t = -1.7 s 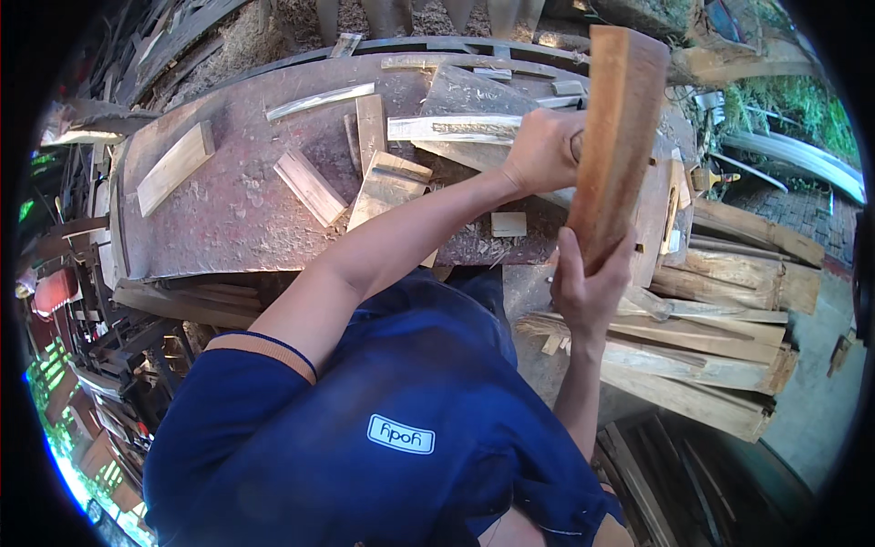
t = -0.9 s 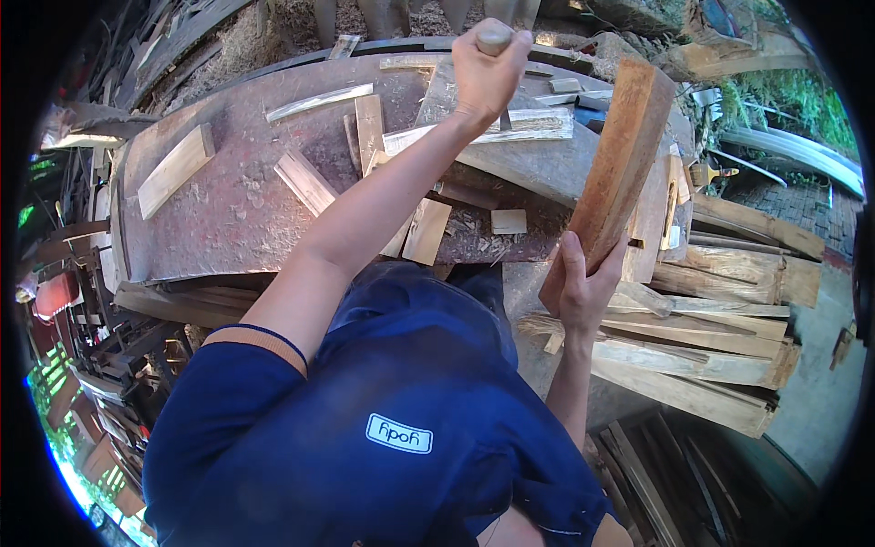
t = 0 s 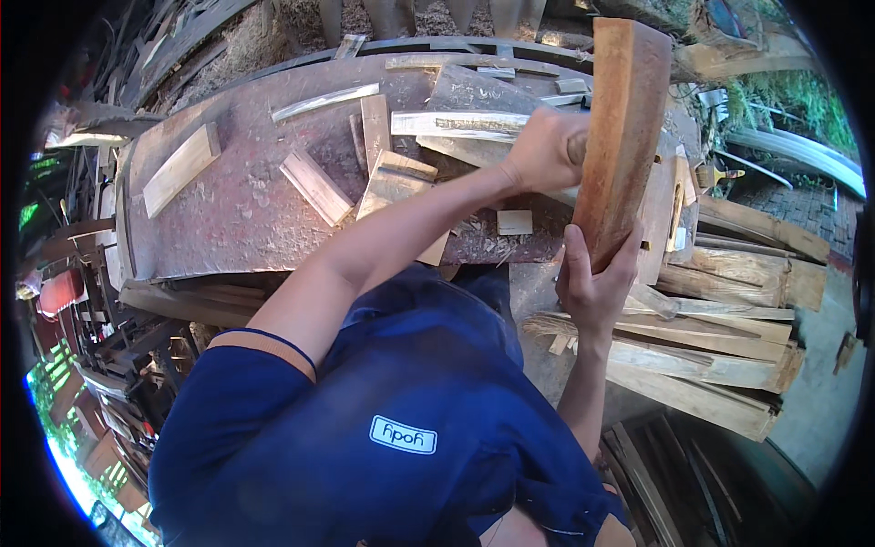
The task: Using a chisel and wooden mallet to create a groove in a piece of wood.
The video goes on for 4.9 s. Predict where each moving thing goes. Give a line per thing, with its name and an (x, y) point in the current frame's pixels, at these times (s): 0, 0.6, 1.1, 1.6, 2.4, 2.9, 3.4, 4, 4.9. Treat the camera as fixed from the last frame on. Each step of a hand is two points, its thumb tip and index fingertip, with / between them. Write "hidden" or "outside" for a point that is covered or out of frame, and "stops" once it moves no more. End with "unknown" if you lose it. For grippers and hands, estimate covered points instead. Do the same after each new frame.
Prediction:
wooden block mallet: (621, 142) (635, 183) (628, 178) (646, 151) (627, 173) (634, 164) (709, 202) (630, 178) (730, 217)
wood-handled chisel: (567, 148) (542, 87) (553, 88) (588, 168) (530, 74) (550, 88) (590, 169) (515, 68) (603, 144)
left hand: (605, 159)/(599, 138) (583, 77)/(566, 81) (591, 78)/(574, 83) (614, 176)/(612, 155) (571, 55)/(559, 66) (591, 76)/(576, 80) (617, 182)/(611, 165) (549, 31)/(541, 42) (633, 143)/(623, 133)
right hand: (573, 229)/(618, 210) (588, 240)/(618, 226) (585, 237)/(616, 224) (589, 232)/(632, 215) (582, 238)/(616, 224) (583, 235)/(616, 218) (600, 246)/(641, 231) (582, 242)/(616, 226) (619, 250)/(667, 232)

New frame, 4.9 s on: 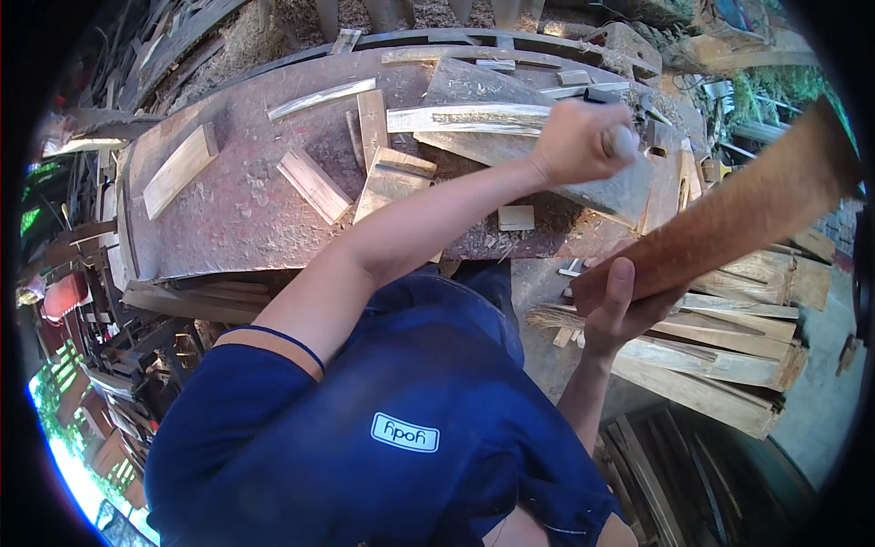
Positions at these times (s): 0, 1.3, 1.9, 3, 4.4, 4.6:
wooden block mallet: (731, 219) (630, 190) (636, 131) (562, 188) (617, 167) (610, 172)
wood-handled chisel: (599, 141) (551, 69) hidden (445, 44) (387, 138) (387, 96)
left hand: (630, 139)/(619, 129) (594, 57)/(579, 62) (628, 154)/(624, 135) (480, 50)/(471, 55) (408, 149)/(418, 121) (406, 106)/(424, 83)
right hand: (615, 255)/(666, 232) (584, 249)/(611, 230) (602, 221)/(646, 200) (547, 222)/(569, 224) (613, 209)/(621, 199) (608, 216)/(617, 202)

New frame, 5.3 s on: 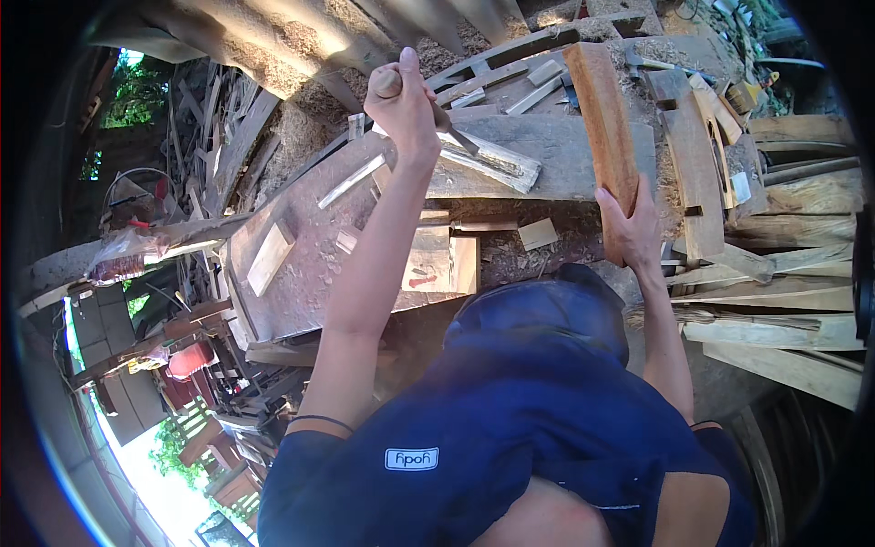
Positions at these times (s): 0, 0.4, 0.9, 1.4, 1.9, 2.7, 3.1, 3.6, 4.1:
wooden block mallet: (610, 145) (605, 141) (601, 138) (608, 79) (515, 69) (582, 110) (483, 74) (478, 90) (575, 122)
wood-handled chisel: (429, 112) (442, 111) (463, 109) (503, 91) (506, 112) (460, 120) (476, 122) (463, 131) (423, 136)
left hand: (407, 53)/(410, 72) (442, 80)/(413, 70) (473, 74)/(432, 68) (535, 71)/(506, 60) (548, 98)/(527, 68) (484, 84)/(475, 91) (515, 105)/(500, 107) (497, 118)/(484, 121) (406, 99)/(402, 110)
right hand: (602, 191)/(623, 178) (599, 184)/(619, 174) (596, 180)/(617, 168) (593, 111)/(603, 72) (555, 106)/(577, 66) (591, 154)/(600, 131) (533, 121)/(550, 69) (532, 155)/(552, 105) (581, 167)/(591, 137)

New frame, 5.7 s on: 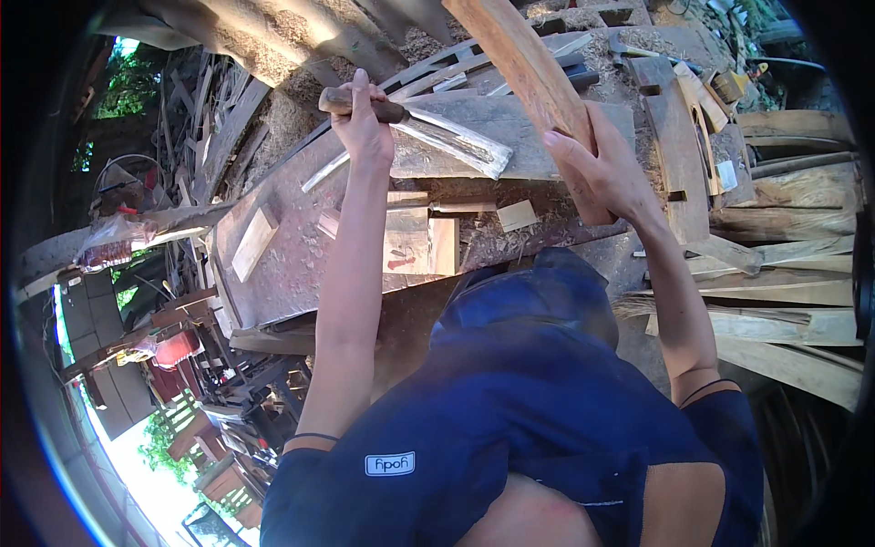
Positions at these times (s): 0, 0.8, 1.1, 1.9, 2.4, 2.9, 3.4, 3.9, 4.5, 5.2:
wooden block mallet: (543, 93) (571, 60) (460, 63) (523, 79) (560, 97) (562, 52) (463, 73) (561, 89) (593, 77) (574, 74)
wood-handled chisel: (388, 112) (446, 101) (456, 109) (400, 104) (438, 97) (461, 95) (453, 117) (403, 111) (478, 97) (511, 111)
left hand: (369, 73)/(361, 82) (484, 81)/(466, 86) (490, 97)/(478, 86) (396, 72)/(386, 81) (448, 61)/(438, 70) (496, 70)/(481, 79) (492, 90)/(479, 84) (380, 77)/(373, 90) (517, 77)/(500, 84) (547, 118)/(538, 102)
right hand: (551, 138)/(566, 113) (547, 87)/(561, 53) (508, 120)/(532, 69) (537, 139)/(559, 106) (569, 149)/(587, 121) (541, 96)/(554, 35) (520, 134)/(545, 87) (565, 132)/(580, 111) (583, 118)/(597, 83) (564, 155)/(588, 103)

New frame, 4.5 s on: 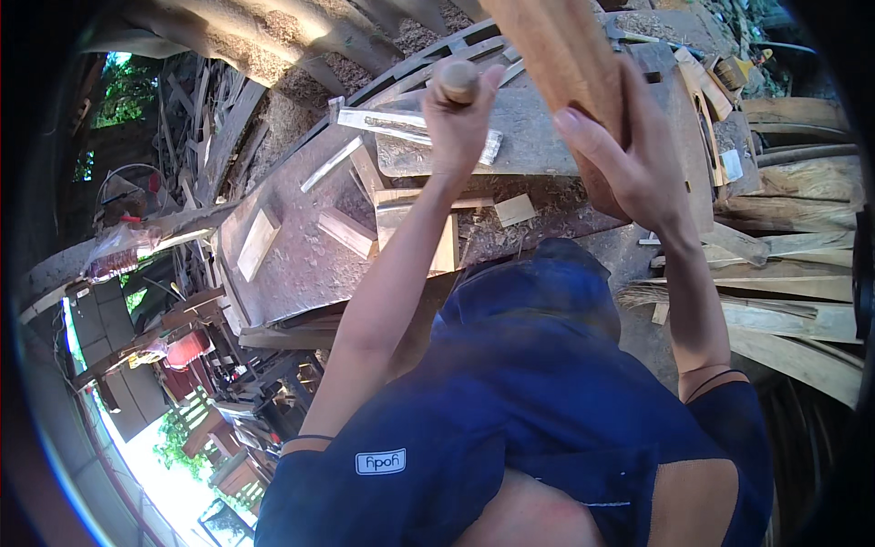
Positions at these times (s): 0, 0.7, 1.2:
wooden block mallet: (574, 75) (555, 71) (556, 95)
wood-handled chisel: (459, 98) (496, 110) (385, 121)
left hand: (500, 75)/(482, 83) (534, 114)/(524, 99) (360, 85)/(358, 97)
right hand: (561, 123)/(581, 79) (547, 159)/(572, 101) (562, 151)/(583, 114)

